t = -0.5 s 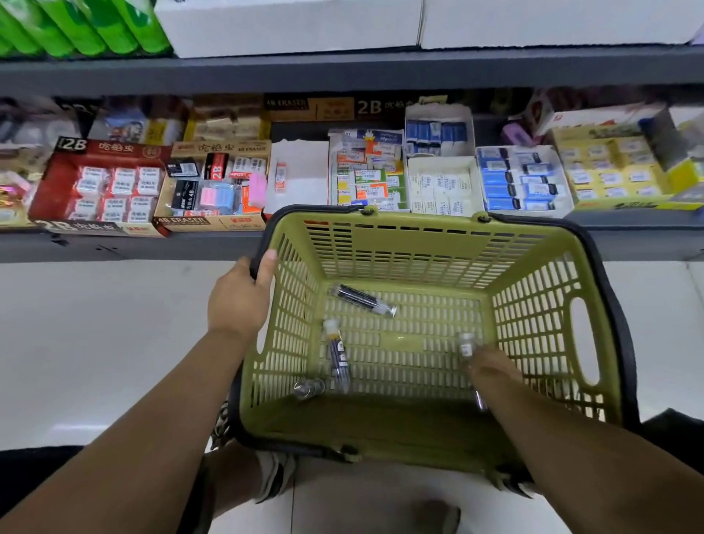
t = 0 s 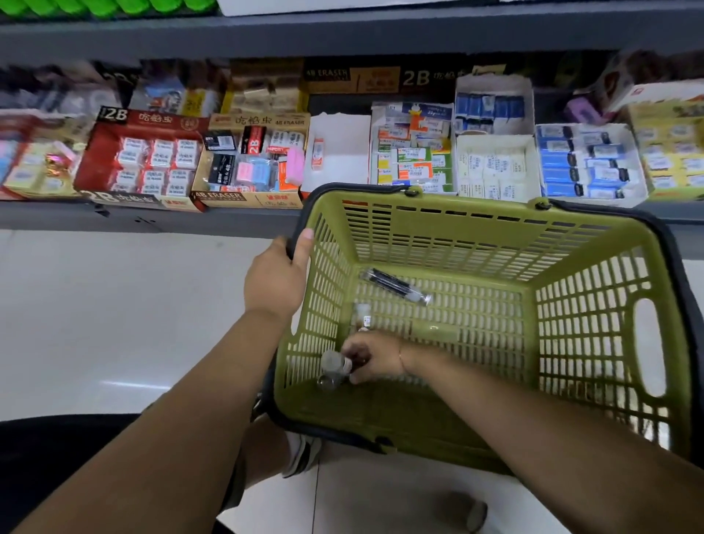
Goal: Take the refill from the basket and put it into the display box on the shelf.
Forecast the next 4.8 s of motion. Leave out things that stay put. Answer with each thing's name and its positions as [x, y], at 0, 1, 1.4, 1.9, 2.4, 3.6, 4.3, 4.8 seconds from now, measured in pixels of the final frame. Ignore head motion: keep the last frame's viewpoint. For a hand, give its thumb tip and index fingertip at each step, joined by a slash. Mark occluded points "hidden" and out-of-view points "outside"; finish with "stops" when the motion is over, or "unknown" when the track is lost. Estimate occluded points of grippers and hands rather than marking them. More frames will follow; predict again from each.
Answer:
silver-capped tube of black refills: [397, 287] [397, 287] [397, 287] [397, 287] hidden [419, 271] outside outside
silver-capped tube of black refills: [328, 382] [356, 360] [351, 337] [341, 326] [405, 273] [368, 266] outside outside
white-capped tube of dark refills: [339, 364] [372, 356] [373, 350] [358, 339] [424, 275] [389, 284] outside [305, 11]
white-capped tube of dark refills: [362, 325] [362, 325] [331, 336] hidden hidden hidden hidden hidden
left hand: [306, 226]/[301, 249] [304, 228]/[300, 255] [304, 228]/[298, 256] [304, 231]/[292, 245] [428, 265]/[419, 254] [398, 281]/[398, 270] outside outside
right hand: [351, 382]/[340, 361] [334, 351]/[355, 325] [330, 333]/[359, 325] [320, 311]/[340, 317] [405, 253]/[375, 258] [412, 270]/[416, 255] outside outside

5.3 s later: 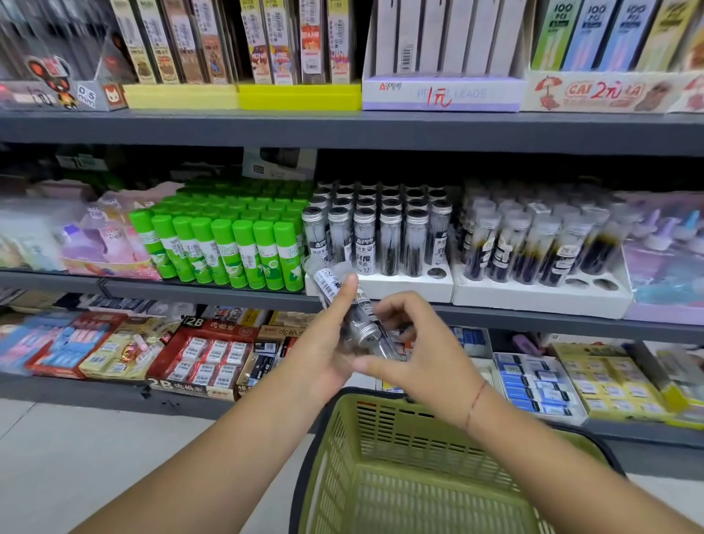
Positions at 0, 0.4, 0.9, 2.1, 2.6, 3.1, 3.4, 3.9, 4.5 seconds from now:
silver-capped tube of black refills: [342, 301] [358, 297] [462, 243] [446, 238] [443, 244] stops
white-capped tube of dark refills: [376, 336] [385, 354] [371, 325] [382, 326] [406, 323] [615, 290] [626, 243] [608, 251] [663, 220]
white-capped tube of dark refills: hidden hidden [345, 301] [356, 302] [377, 295] [529, 278] [513, 276] [512, 280] [585, 277]
left hand: [361, 275]/[381, 296] [367, 284]/[391, 304] [381, 316]/[383, 312] [389, 315]/[391, 312] [409, 308]/[411, 301] [567, 307]/[546, 294] [539, 298]/[508, 293] [535, 305]/[507, 292] [605, 309]/[561, 293]
right hand: [349, 365]/[369, 317] [384, 329]/[389, 311] [479, 222]/[478, 201] [450, 203]/[443, 185] [448, 266]/[441, 238] [622, 258]/[625, 243] [628, 223]/[644, 200] [604, 233]/[617, 215] [606, 259]/[599, 230]

